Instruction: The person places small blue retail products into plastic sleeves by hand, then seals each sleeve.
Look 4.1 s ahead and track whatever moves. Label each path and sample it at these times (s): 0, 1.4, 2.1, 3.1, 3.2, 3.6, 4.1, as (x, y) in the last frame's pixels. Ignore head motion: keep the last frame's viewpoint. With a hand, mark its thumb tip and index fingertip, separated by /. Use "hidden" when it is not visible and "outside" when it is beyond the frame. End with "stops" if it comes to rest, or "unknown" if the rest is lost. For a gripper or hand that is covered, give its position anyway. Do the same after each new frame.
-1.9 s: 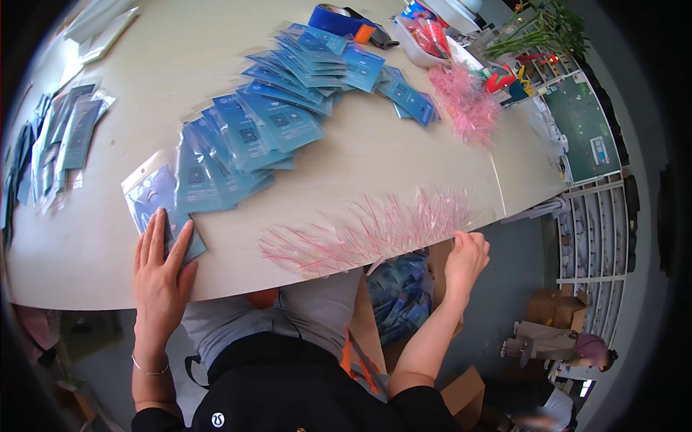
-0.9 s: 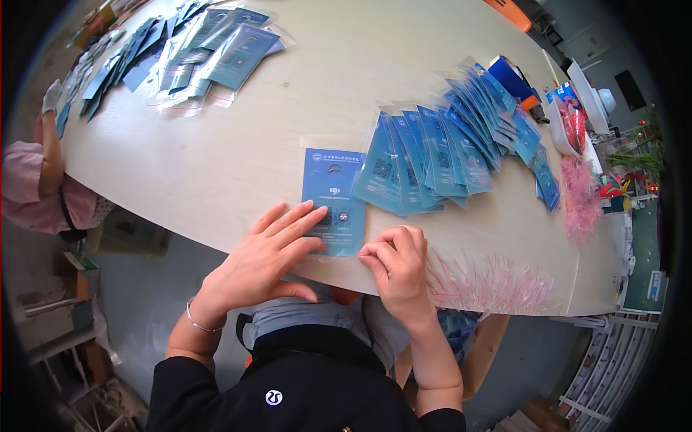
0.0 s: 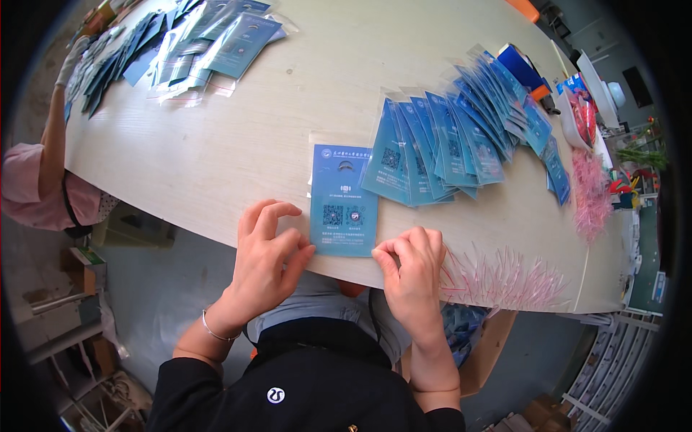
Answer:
blue card in clear sleeve: (344, 201) (378, 179) (368, 186) hidden hidden hidden hidden
blue card in clear sleeve: (240, 45) (240, 45) (280, 120) (321, 172) (322, 171) (317, 171) (324, 195)
thin red and clear peel strip: hidden hidden hidden (329, 282) (335, 315) (556, 304) hidden
left hand: (306, 252)/(300, 250) (277, 153)/(245, 117) (288, 150)/(281, 110) (308, 230)/(340, 190) (306, 227)/(338, 188) (300, 223)/(329, 181) (311, 251)/(344, 205)
right hand: (373, 254)/(380, 253) (367, 232)/(404, 204) (323, 257)/(329, 226) (332, 292)/(341, 289) (349, 321)/(361, 318) (553, 313)/(550, 314) (515, 284)/(523, 283)

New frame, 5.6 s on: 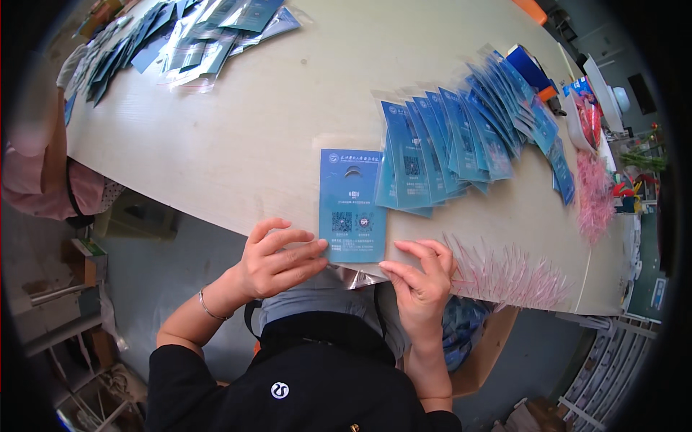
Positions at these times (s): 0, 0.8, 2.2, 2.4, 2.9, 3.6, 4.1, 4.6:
blue card in clear sleeve: (351, 205) (350, 204) (422, 145) (441, 143) hidden hidden hidden hidden
blue card in clear sleeve: hidden hidden (273, 29) (287, 41) (373, 131) (373, 199) (364, 192) (359, 184)
blue card in clear sleeve: (251, 11) (251, 11) (248, 12) (263, 21) (311, 75) (255, 52) stops
loose pile of sleeved blue cards: (211, 41) (211, 41) (210, 39) (232, 48) (242, 93) (211, 82) stops
fanned stack of sleeved blue cards: (463, 135) (463, 135) (485, 121) (494, 121) (489, 117) stops
thin red and clear peel strip: hidden hidden hidden hidden hidden (354, 268) (367, 259) (556, 290)
left hand: (313, 262)/(319, 260) (314, 259)/(308, 258) (254, 31)/(240, 12) (261, 38)/(245, 21) (339, 166)/(342, 115) (349, 237)/(385, 197) (351, 245)/(378, 195) (334, 240)/(369, 211)
right hand: (384, 271)/(386, 264) (377, 260)/(387, 260) (407, 178)/(441, 169) (429, 165)/(454, 159) (333, 208)/(355, 165) (379, 270)/(375, 250) (392, 262)/(400, 258) (539, 304)/(539, 303)

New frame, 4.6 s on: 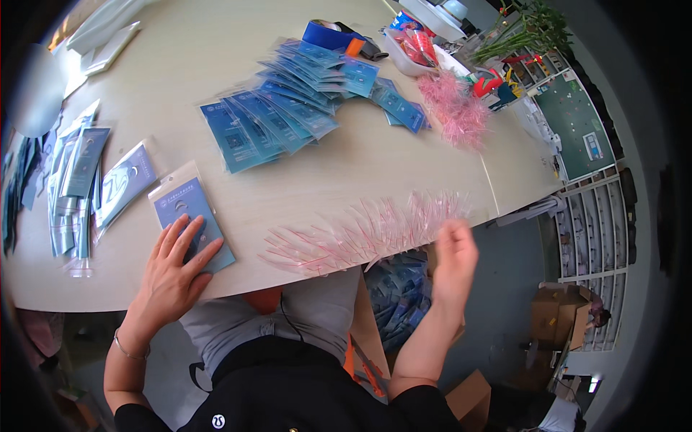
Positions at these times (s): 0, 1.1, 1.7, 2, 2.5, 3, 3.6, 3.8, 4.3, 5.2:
blue card in clear sleeve: (194, 225) (197, 236) (198, 233) (199, 233) (193, 231) (181, 228) (231, 164) stops
blue card in clear sleeve: hidden hidden hidden hidden hidden hidden (184, 198) (193, 217) (200, 228) (186, 224)
blue card in clear sleeve: (124, 186) (124, 186) (124, 186) (124, 186) (124, 186) (124, 186) (127, 217) (112, 213) stops
thin red and clear peel strip: hidden hidden hidden hidden hidden hidden hidden (188, 277) (225, 285) (217, 282)
left hand: (205, 279)/(217, 242) (211, 297)/(225, 265) (199, 298)/(193, 286) (200, 300)/(190, 287) (192, 291)/(182, 292) (183, 286)/(184, 266) (191, 262)/(168, 225) (157, 246)/(137, 208) (220, 273)/(219, 225) (200, 269)/(201, 223)
right hand: (434, 236)/(435, 235) (251, 281)/(241, 275) (247, 282)/(242, 266) (245, 277)/(247, 269) (237, 265)/(248, 259) (226, 276)/(225, 257) (190, 268)/(189, 221) (208, 271)/(205, 233) (250, 279)/(247, 270) (237, 324)/(243, 318)

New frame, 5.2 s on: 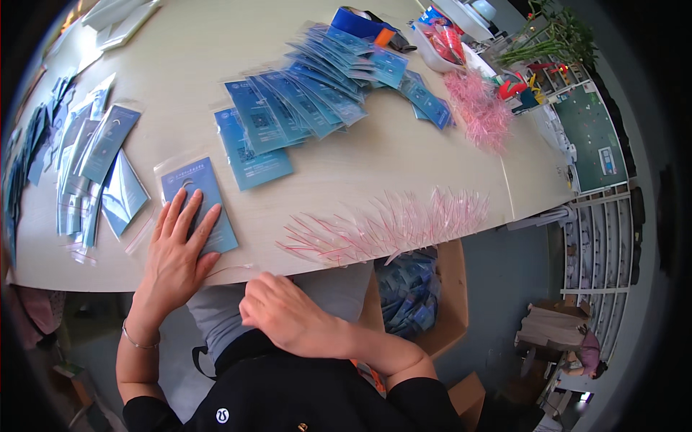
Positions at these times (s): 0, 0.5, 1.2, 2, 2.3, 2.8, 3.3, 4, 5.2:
blue card in clear sleeve: (199, 208) (203, 209) (201, 219) (211, 230) (209, 231) (207, 232) (201, 226) (225, 167) (225, 167)
blue card in clear sleeve: (123, 194) (123, 194) (123, 194) (123, 194) (123, 194) (123, 194) (123, 194) (167, 211) (190, 223)
thin red and clear peel strip: (229, 269) (233, 270) (431, 225) hidden hidden hidden hidden hidden hidden
thin red and clear peel strip: (141, 237) (141, 237) (141, 237) (141, 237) (141, 237) (141, 237) (141, 237) (206, 257) (386, 213)
left hand: (212, 255)/(215, 207) (218, 254)/(220, 207) (214, 278)/(212, 231) (217, 291)/(206, 283) (209, 290)/(200, 288) (208, 291)/(199, 290) (198, 283)/(200, 273) (207, 255)/(206, 212) (210, 266)/(216, 217)
right hand: (247, 312)/(254, 307) (257, 270)/(258, 259) (433, 242)/(435, 235) (266, 282)/(263, 274) (263, 275)/(268, 270) (261, 271)/(269, 266) (247, 279)/(234, 255) (240, 241)/(235, 227) (393, 232)/(396, 222)

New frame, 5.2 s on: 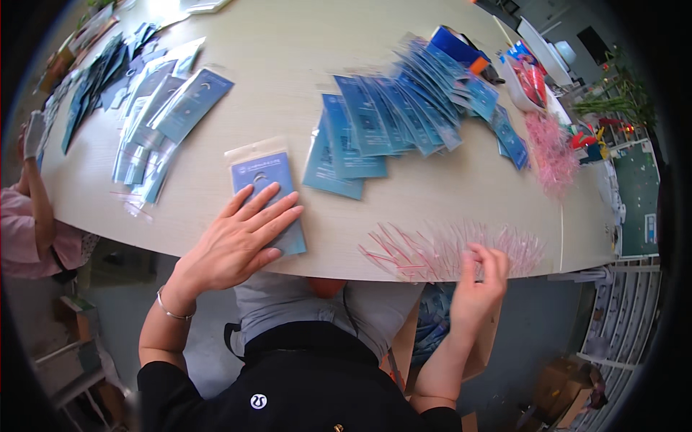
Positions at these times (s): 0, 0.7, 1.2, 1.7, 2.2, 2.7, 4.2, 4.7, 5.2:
blue card in clear sleeve: (269, 205) (277, 202) (281, 206) (278, 202) (309, 155) (331, 168) stops
blue card in clear sleeve: (192, 105) (192, 105) (192, 105) (192, 105) (223, 134) (260, 195) (275, 206) (276, 207) (283, 209)
left hand: (277, 252)/(296, 205) (269, 278)/(262, 255) (269, 260)/(258, 257) (253, 255)/(268, 234) (261, 203)/(242, 162) (270, 233)/(278, 188) (283, 260)/(296, 207) (277, 284)/(271, 252) (266, 264)/(253, 259)
right hand: (458, 257)/(464, 248) (318, 257)/(322, 252) (325, 248)/(334, 247) (310, 247)/(308, 231) (308, 216)/(319, 183) (305, 244)/(300, 224) (419, 252)/(426, 237) (321, 257)/(321, 251) (324, 252)/(328, 250)

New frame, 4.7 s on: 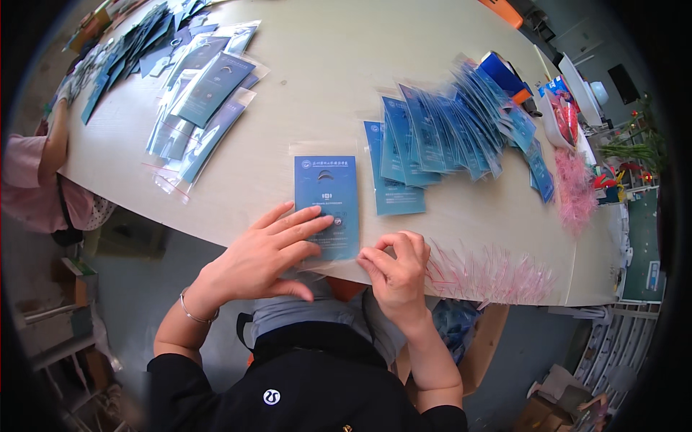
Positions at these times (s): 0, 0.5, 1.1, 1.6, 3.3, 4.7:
blue card in clear sleeve: (327, 207) (333, 210) (330, 202) (366, 156) stops
blue card in clear sleeve: (214, 138) (214, 138) (214, 138) (245, 164) (321, 190) (326, 215)
blue card in clear sleeve: (214, 89) (214, 89) (214, 89) (235, 111) (290, 86) (290, 86)
thin red and clear peel strip: hidden hidden hidden (223, 215) (348, 286) hidden
left hand: (314, 284)/(312, 251) (305, 262)/(293, 255) (287, 246)/(297, 233) (301, 212)/(287, 172) (309, 242)/(337, 197) (300, 274)/(329, 256)
right hand: (360, 263)/(362, 256) (364, 259)/(368, 257) (347, 258)/(343, 232) (341, 224)/(355, 190) (344, 324)/(355, 321) (356, 277)/(356, 271)

